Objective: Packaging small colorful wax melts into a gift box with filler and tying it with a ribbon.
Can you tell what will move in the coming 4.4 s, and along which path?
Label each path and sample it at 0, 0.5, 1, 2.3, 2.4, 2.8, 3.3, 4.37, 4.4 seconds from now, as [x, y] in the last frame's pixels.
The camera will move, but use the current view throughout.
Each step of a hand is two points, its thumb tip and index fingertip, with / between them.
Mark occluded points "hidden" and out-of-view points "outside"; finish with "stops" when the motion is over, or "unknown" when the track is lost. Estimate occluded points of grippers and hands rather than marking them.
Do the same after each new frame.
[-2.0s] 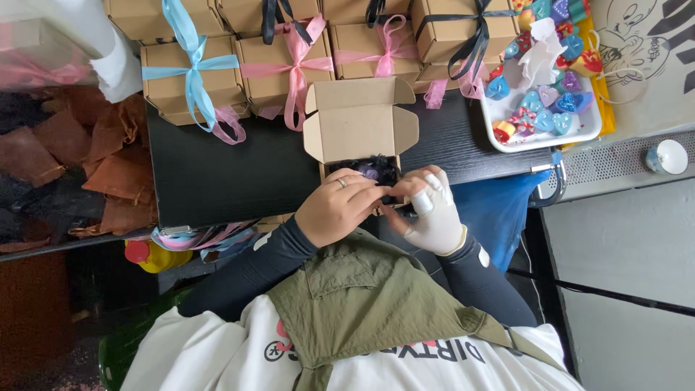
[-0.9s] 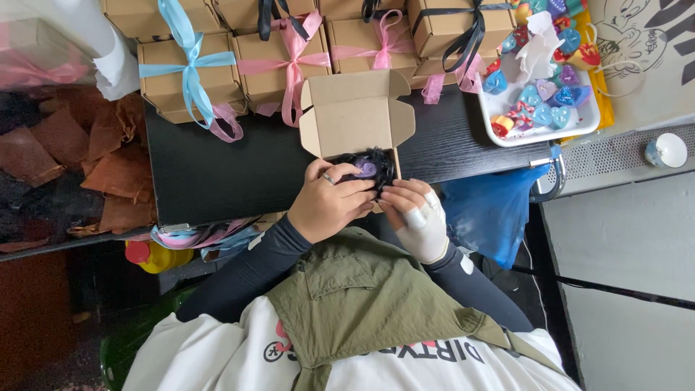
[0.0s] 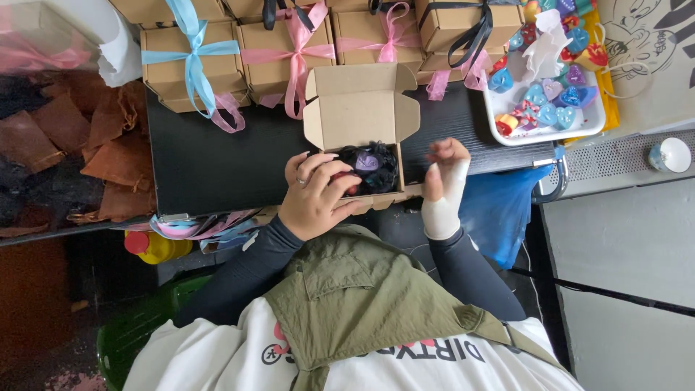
small brown cardboard gift box: [362, 157] [358, 162] [343, 205] [339, 209] [342, 207] [343, 171] [357, 148] stops
left hand: [360, 205]/[357, 187] [355, 206]/[286, 141] [330, 217]/[305, 153] [323, 228]/[316, 204] [332, 229]/[323, 211] [345, 218]/[344, 179] [143, 222]/[135, 218] [144, 218]/[142, 222] [145, 217]/[142, 222]
right hand: [422, 171]/[438, 156] [423, 161]/[408, 113] [391, 244]/[394, 173] [371, 231]/[380, 202] [370, 225]/[382, 204] [354, 212]/[349, 179] [362, 173]/[368, 156] stops

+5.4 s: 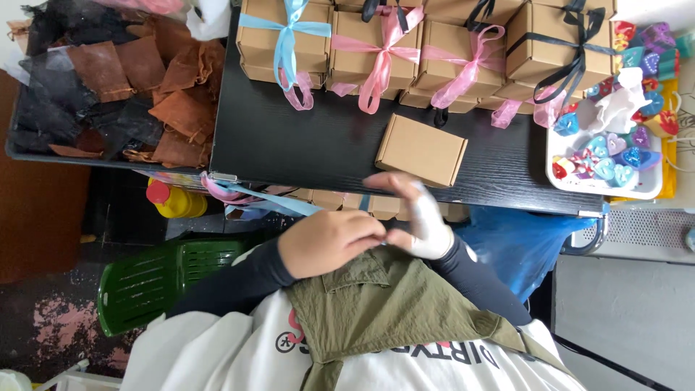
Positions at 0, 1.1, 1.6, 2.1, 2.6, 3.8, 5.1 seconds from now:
light blue satin ribbon: [288, 203] [400, 186] [377, 192] [363, 190] [358, 224] [358, 191] [356, 197]
left hand: [375, 245]/[376, 236] [320, 195]/[309, 177] [236, 160]/[247, 142] [267, 195]/[269, 191] [335, 202]/[340, 190] [289, 148]/[289, 112] [314, 195]/[328, 172]
right hand: [383, 240]/[389, 181] [571, 193]/[570, 197] [535, 215]/[548, 229] [490, 197]/[503, 171] [388, 231]/[377, 224] [410, 211]/[447, 199] [452, 209]/[464, 168]

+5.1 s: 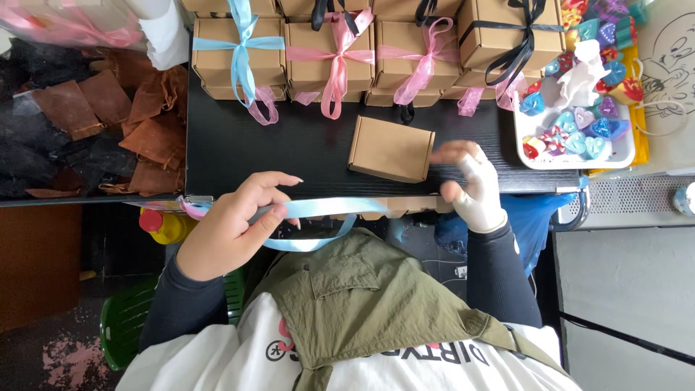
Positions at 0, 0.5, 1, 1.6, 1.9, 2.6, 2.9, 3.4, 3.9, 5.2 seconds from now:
small brown cardboard gift box: [391, 149] [389, 151] [348, 162] [343, 192] [352, 168] [362, 168] [362, 168] [368, 176] [359, 178] [365, 174]
light blue satin ribbon: [326, 206] [331, 197] [383, 238] [388, 189] [390, 165] [398, 170] [360, 185] [422, 167] [416, 171] [384, 183]
left hand: [283, 210]/[295, 185] [313, 194]/[331, 173] [338, 178]/[332, 144] [323, 183]/[331, 155] [333, 151]/[322, 124] [338, 161]/[305, 92] [412, 282]/[438, 198] [398, 226]/[408, 140] [385, 225]/[403, 165] [394, 173]/[389, 130]
right hand: [428, 204]/[434, 163] [393, 189]/[421, 128] [402, 221]/[434, 142] [388, 178]/[389, 194] [389, 155]/[399, 169] [412, 162]/[437, 144] [369, 204]/[373, 163] [447, 143]/[439, 139] [457, 154]/[471, 124] [397, 134]/[399, 141]

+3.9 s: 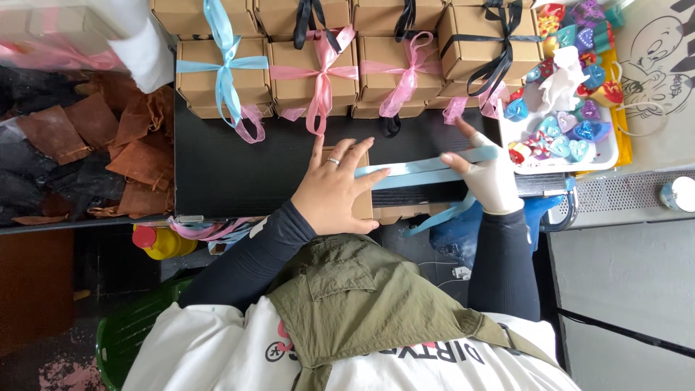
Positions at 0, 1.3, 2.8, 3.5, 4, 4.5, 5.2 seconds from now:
small brown cardboard gift box: [347, 181] [353, 178] [363, 193] [367, 187] [364, 185] [367, 184] [375, 195]
light blue satin ribbon: [404, 173] [373, 186] [360, 201] [365, 194] [360, 196] [362, 195] [368, 200]
left hand: [375, 228]/[390, 168] [382, 175]/[375, 133] [358, 184]/[350, 136] [356, 185]/[359, 149] [359, 186]/[360, 150] [359, 181]/[357, 147] [345, 191]/[352, 147]
right hand: [445, 154]/[457, 124] [383, 137]/[386, 144] [379, 178]/[392, 173] [393, 190]/[404, 184] [372, 194]/[385, 182] [375, 195]/[383, 191] [392, 209]/[403, 216]

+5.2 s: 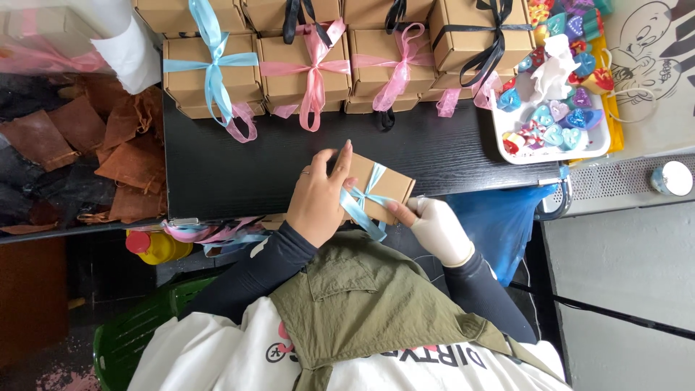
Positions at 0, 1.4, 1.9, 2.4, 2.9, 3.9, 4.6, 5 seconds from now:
small brown cardboard gift box: [371, 191] [417, 159] [394, 177] [352, 190] [355, 180] [347, 174] [352, 175] [354, 173]
light blue satin ribbon: [365, 197] [384, 194] [397, 199] [349, 208] [354, 189] [366, 176] [350, 179] [354, 177]
left hand: [342, 188]/[347, 144] [355, 223]/[362, 226] [333, 218]/[355, 188] [337, 206]/[322, 170] [343, 185]/[310, 140] [383, 226]/[384, 192] [254, 145]/[253, 135] [356, 186]/[342, 179]
right hand: [389, 204]/[400, 211] [425, 204]/[392, 185] [439, 192]/[411, 175] [385, 210]/[381, 208] [390, 183]/[399, 195] [379, 161]/[374, 176] [388, 160]/[381, 181] [392, 162]/[382, 180]

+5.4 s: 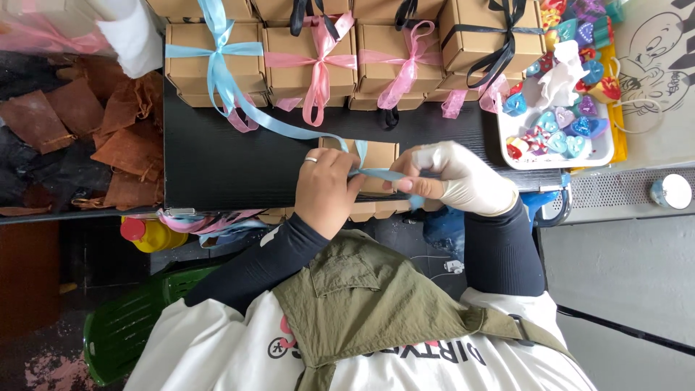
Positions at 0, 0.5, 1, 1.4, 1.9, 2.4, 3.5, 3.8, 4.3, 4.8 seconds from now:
small brown cardboard gift box: [359, 166] [363, 166] [357, 163] [356, 162] [357, 160] [355, 161] [346, 171] [348, 178] [351, 178] [357, 177]
light blue satin ribbon: [363, 169] [366, 160] [362, 157] [358, 156] [359, 156] [361, 167] [340, 168] [342, 171] [342, 175] [349, 176]
left hand: [361, 177]/[356, 162] [368, 168]/[367, 139] [363, 168]/[361, 127] [356, 166]/[352, 121] [357, 163]/[355, 126] [382, 176]/[374, 136] [321, 179]/[313, 181] [317, 167]/[311, 169] [311, 194]/[310, 200] [299, 184]/[287, 188]
right hand: [401, 188]/[417, 195] [421, 135]/[443, 118] [365, 187]/[372, 169] [357, 181]/[374, 167] [380, 207]/[389, 200] [405, 166]/[413, 165] [360, 164]/[363, 153] [358, 177]/[368, 154] [360, 171]/[377, 150] [373, 175]/[371, 170]

